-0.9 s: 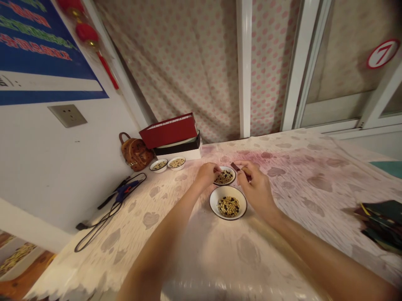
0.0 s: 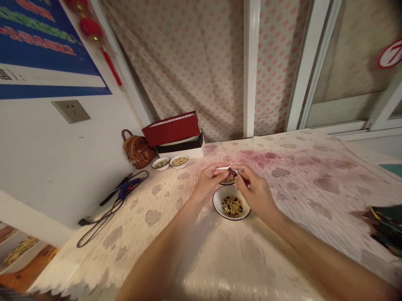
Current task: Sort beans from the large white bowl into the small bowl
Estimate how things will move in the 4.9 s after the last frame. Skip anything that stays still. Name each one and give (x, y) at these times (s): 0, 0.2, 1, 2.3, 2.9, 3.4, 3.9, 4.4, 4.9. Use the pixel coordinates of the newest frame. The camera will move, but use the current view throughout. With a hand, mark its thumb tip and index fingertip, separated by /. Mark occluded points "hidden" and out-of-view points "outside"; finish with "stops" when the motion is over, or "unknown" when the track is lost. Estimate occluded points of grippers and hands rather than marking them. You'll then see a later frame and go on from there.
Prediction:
small brown flat tool: (233, 172) (233, 172) (243, 166) (235, 169) (232, 173) (233, 174) (243, 166) stops
left hand: (230, 173)/(228, 166) (230, 172)/(228, 166) (225, 181)/(224, 179) (228, 169)/(231, 174) (227, 170)/(228, 176) (227, 170)/(229, 175) (231, 185)/(235, 185) (225, 179)/(226, 180) (229, 177)/(228, 175)
right hand: (237, 177)/(231, 170) (237, 177)/(232, 170) (247, 170)/(240, 164) (239, 176)/(233, 166) (236, 178)/(230, 170) (238, 177)/(232, 170) (247, 170)/(241, 164) (247, 169)/(241, 163) (244, 171)/(239, 164)

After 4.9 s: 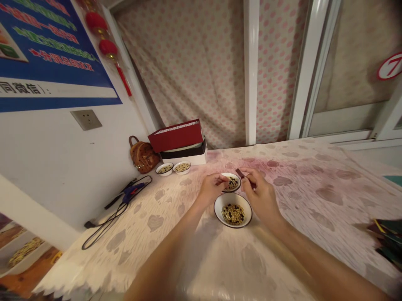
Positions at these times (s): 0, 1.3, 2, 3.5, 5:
small brown flat tool: (241, 174) (230, 180) (230, 180) (241, 175) (233, 181)
left hand: (230, 184)/(229, 182) (227, 179)/(225, 174) (228, 180)/(226, 175) (229, 183)/(228, 182) (231, 182)/(233, 184)
right hand: (244, 179)/(239, 172) (233, 184)/(232, 184) (233, 184)/(233, 186) (243, 179)/(243, 181) (237, 184)/(229, 179)

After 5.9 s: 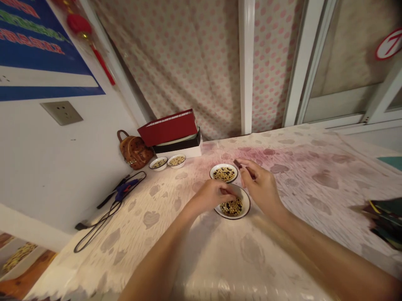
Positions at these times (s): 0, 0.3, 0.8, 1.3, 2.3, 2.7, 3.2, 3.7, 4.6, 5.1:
small brown flat tool: (239, 165) (240, 164) (239, 164) (231, 171) (236, 168) (240, 165) (240, 165) (240, 165) (236, 168) (231, 172)
left hand: (236, 197)/(239, 196) (222, 179)/(223, 178) (223, 172)/(224, 173) (226, 169)/(226, 173) (230, 178)/(231, 182) (225, 179)/(227, 180) (221, 177)/(223, 177) (225, 176)/(224, 177) (223, 166)/(224, 170) (227, 169)/(228, 174)
right hand: (243, 169)/(235, 162) (243, 167)/(237, 161) (243, 169)/(236, 162) (236, 175)/(227, 168) (240, 173)/(232, 167) (243, 169)/(236, 164) (243, 168)/(236, 163) (243, 168)/(236, 163) (240, 172)/(232, 166) (235, 177)/(227, 169)

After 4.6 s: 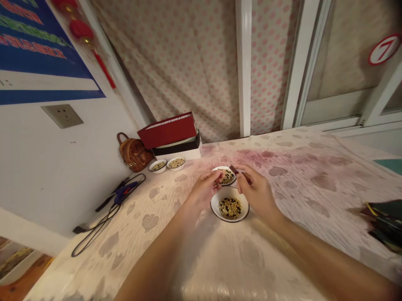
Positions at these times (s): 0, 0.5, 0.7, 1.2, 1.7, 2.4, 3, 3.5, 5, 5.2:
small brown flat tool: (235, 171) (230, 174) (230, 174) (236, 171) (240, 167) (239, 167) (232, 173) (236, 170) (229, 175) (228, 175)
left hand: (222, 169)/(224, 172) (226, 171)/(227, 176) (226, 172)/(227, 177) (228, 179)/(229, 185) (222, 171)/(227, 171) (224, 174)/(225, 174) (228, 172)/(228, 176) (221, 174)/(224, 174) (223, 174)/(221, 169) (224, 175)/(221, 169)
right hand: (239, 175)/(231, 168) (234, 180)/(226, 171) (233, 180)/(226, 171) (239, 176)/(232, 168) (242, 170)/(236, 164) (242, 171)/(236, 165) (236, 178)/(228, 170) (239, 175)/(232, 168) (233, 180)/(225, 173) (232, 181)/(225, 174)

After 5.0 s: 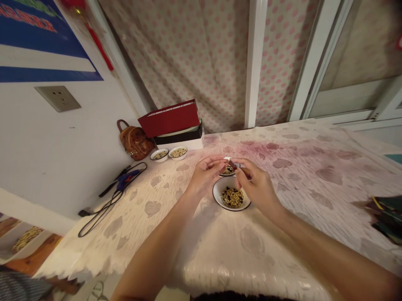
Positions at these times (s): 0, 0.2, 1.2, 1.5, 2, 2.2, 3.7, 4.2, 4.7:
small brown flat tool: (233, 166) (232, 166) (241, 160) (242, 159) (238, 163) (235, 165) (245, 156) (245, 156) (236, 162)
left hand: (227, 164)/(224, 159) (228, 164)/(225, 159) (224, 171)/(225, 170) (223, 171)/(223, 170) (231, 165)/(228, 160) (230, 165)/(228, 160) (224, 170)/(221, 168) (227, 167)/(226, 168) (230, 161)/(231, 165)
right hand: (237, 170)/(229, 164) (236, 171)/(228, 164) (246, 165)/(239, 158) (246, 165)/(238, 158) (242, 167)/(234, 161) (239, 169)/(231, 163) (248, 160)/(242, 154) (247, 160)/(241, 155) (240, 167)/(233, 161)

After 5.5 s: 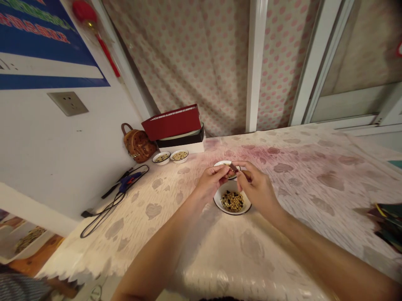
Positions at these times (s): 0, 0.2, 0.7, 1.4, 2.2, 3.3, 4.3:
small brown flat tool: (234, 168) (234, 169) (233, 169) (244, 162) (236, 167) (233, 170) (243, 163)
left hand: (232, 168)/(232, 172) (232, 168)/(232, 172) (232, 168)/(232, 173) (226, 169)/(226, 169) (233, 170)/(234, 168) (231, 173)/(229, 165) (224, 176)/(223, 176)
right hand: (238, 173)/(232, 167) (238, 173)/(232, 167) (237, 174)/(231, 168) (248, 166)/(241, 160) (241, 172)/(234, 164) (237, 174)/(230, 167) (247, 166)/(240, 161)

